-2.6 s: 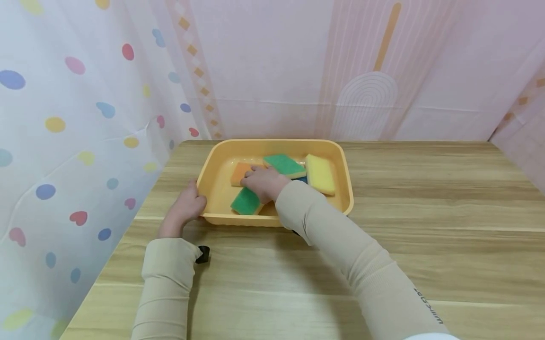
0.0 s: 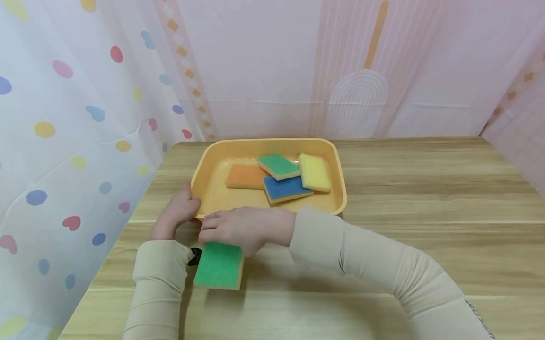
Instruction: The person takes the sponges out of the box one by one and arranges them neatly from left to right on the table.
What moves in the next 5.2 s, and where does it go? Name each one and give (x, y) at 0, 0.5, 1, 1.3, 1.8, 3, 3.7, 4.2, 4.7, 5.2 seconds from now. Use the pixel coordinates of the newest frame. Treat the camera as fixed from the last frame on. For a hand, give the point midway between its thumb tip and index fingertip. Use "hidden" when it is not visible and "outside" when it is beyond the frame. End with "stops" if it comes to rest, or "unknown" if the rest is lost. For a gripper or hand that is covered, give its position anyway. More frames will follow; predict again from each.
green sponge: (220, 262) (218, 284) (223, 299) (226, 302) (225, 298) (225, 294) stops
right hand: (212, 245) (210, 265) (213, 279) (214, 283) (214, 282) (219, 277) (220, 270) (225, 256) (230, 232) (236, 187)

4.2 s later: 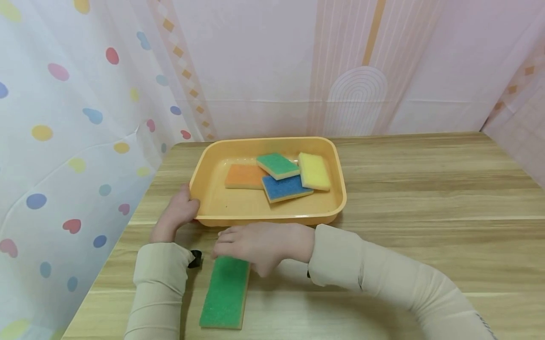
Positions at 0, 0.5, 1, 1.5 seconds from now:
right hand: (224, 257) (229, 233) (235, 188) (247, 168)

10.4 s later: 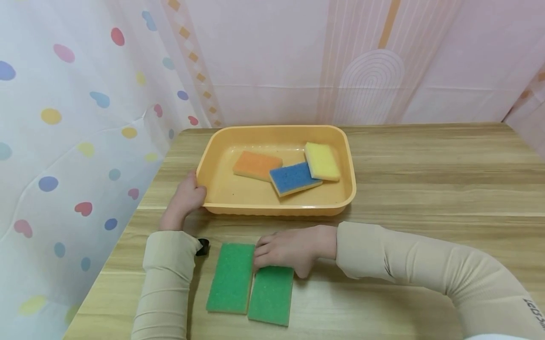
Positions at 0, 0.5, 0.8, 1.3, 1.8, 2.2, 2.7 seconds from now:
right hand: (263, 266) (263, 264) (264, 264) (264, 255) (251, 227) (259, 193) (282, 160)

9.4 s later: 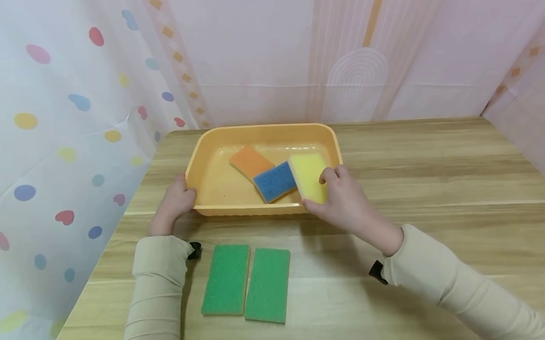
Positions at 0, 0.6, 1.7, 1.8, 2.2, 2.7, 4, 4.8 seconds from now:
yellow sponge: (310, 178) (314, 194) (319, 234) (319, 238) (318, 251) (314, 269) (311, 273) (314, 277)
right hand: (300, 194) (304, 210) (309, 251) (309, 255) (305, 268) (298, 281) (289, 288) (300, 232)

